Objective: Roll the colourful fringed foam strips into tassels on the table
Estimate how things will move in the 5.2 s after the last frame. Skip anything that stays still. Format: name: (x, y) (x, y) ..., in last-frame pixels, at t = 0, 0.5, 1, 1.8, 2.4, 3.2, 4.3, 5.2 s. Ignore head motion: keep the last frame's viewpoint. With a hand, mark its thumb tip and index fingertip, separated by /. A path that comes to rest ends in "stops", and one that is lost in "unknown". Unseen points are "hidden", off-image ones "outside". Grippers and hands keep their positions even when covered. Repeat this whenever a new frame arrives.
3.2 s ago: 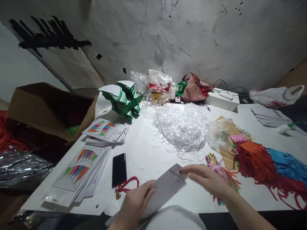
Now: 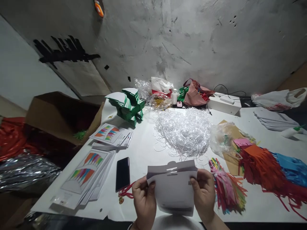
left hand: (151, 183)/(146, 179) (153, 187)/(151, 190) (151, 186)/(145, 188) (147, 189)/(139, 193) (149, 180)/(143, 185) (153, 184)/(146, 188) (153, 181)/(152, 180) (154, 178)/(158, 185)
right hand: (193, 179)/(197, 172) (194, 181)/(198, 182) (195, 185)/(199, 185) (194, 191)/(201, 184) (193, 183)/(199, 177) (196, 179)/(200, 181) (199, 181)/(195, 176) (198, 175)/(198, 176)

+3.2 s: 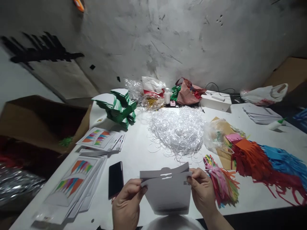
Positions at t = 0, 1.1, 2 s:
left hand: (144, 189)/(138, 195) (144, 187)/(144, 185) (146, 183)/(150, 191)
right hand: (189, 179)/(193, 181) (191, 182)/(188, 177) (191, 175)/(192, 175)

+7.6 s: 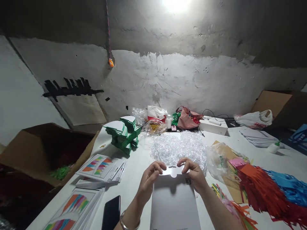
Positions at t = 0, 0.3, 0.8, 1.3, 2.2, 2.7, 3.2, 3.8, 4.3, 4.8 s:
white cardboard packaging envelope: (175, 206) (174, 207) (177, 211) (178, 218) (179, 223) (181, 217) (180, 202) (181, 219) (185, 217) (186, 213)
left hand: (160, 171)/(161, 175) (164, 171)/(165, 164) (167, 173)/(170, 165) (169, 172)/(172, 169) (170, 172)/(173, 169) (152, 161)/(149, 154) (103, 166)/(105, 167) (172, 171)/(172, 167) (178, 172)/(174, 166) (173, 168)/(170, 160)
right hand: (185, 175)/(186, 175) (181, 179)/(178, 176) (175, 180)/(169, 170) (176, 178)/(171, 173) (177, 180)/(177, 172) (179, 179)/(178, 176) (181, 182)/(179, 178) (180, 180)/(179, 176) (184, 178)/(181, 173) (186, 171)/(184, 168)

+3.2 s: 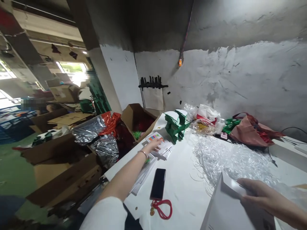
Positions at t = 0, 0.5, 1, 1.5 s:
white cardboard packaging envelope: (235, 216) outside outside outside
left hand: (167, 140)/(166, 141) (231, 177)/(228, 173) (239, 183)/(231, 174) (234, 176)/(227, 166)
right hand: (242, 196)/(236, 190) (239, 193)/(238, 188) (244, 195)/(240, 187) (251, 189)/(247, 184)

